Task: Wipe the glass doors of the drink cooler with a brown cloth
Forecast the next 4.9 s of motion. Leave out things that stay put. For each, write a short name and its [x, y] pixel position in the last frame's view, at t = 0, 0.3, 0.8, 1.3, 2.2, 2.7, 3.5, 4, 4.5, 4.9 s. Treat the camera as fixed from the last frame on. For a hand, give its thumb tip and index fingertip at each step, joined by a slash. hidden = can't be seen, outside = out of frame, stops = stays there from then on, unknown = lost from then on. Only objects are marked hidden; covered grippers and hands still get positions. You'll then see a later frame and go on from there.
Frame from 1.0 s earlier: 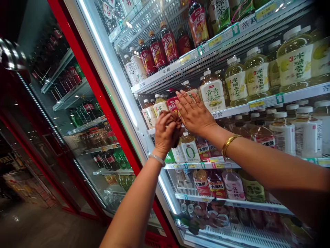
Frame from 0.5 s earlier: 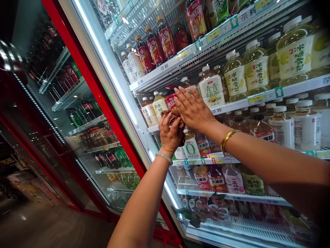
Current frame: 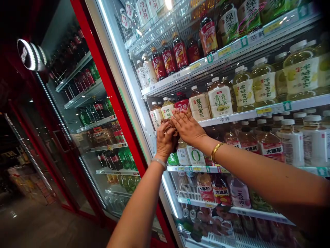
brown cloth: [171, 132] [160, 132] [157, 141] [172, 147] [182, 153] [207, 153] [201, 147] [211, 147] [254, 144] [260, 147]
left hand: [174, 132]/[173, 129] [162, 132]/[160, 127] [158, 142]/[154, 137] [175, 150]/[172, 145] [185, 158]/[183, 152] [209, 160]/[212, 156] [205, 153]/[201, 145] [216, 153]/[215, 146] unknown
right hand: [177, 127]/[170, 116] [178, 127]/[170, 117] [178, 127]/[168, 116] [179, 149]/[171, 137] [197, 159]/[186, 153] [216, 149]/[208, 139] [232, 152]/[219, 143] [248, 152]/[237, 141] [257, 158]/[257, 146] [267, 159]/[264, 147]

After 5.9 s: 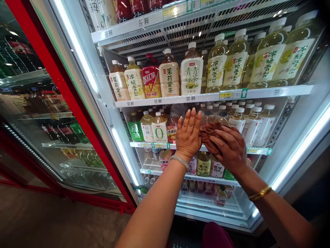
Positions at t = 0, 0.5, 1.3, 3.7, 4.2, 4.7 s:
brown cloth: [213, 135] [215, 141] [215, 142] [268, 179] [237, 173] [225, 171]
left hand: [199, 129]/[200, 113] [199, 129]/[200, 112] [207, 146]/[208, 132] [230, 174]/[239, 163] [209, 172]/[214, 162] [202, 172]/[205, 162]
right hand: [213, 141]/[210, 135] [215, 142]/[214, 137] [218, 149]/[218, 143] [257, 181]/[265, 176] [232, 179]/[239, 173] unknown

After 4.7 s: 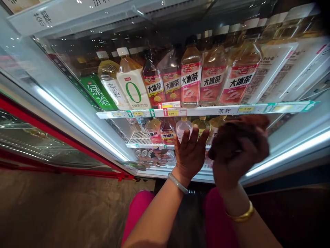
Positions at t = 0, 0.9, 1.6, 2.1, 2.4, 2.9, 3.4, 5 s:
brown cloth: [237, 142] [207, 140] [188, 147] [179, 138] [178, 138] [175, 137] [155, 137] [117, 138]
left hand: [200, 145]/[205, 131] [183, 145]/[182, 133] [173, 151]/[167, 138] [188, 161]/[170, 133] [180, 149]/[173, 132] [172, 152]/[165, 135] [150, 152]/[137, 135] [111, 146]/[101, 134]

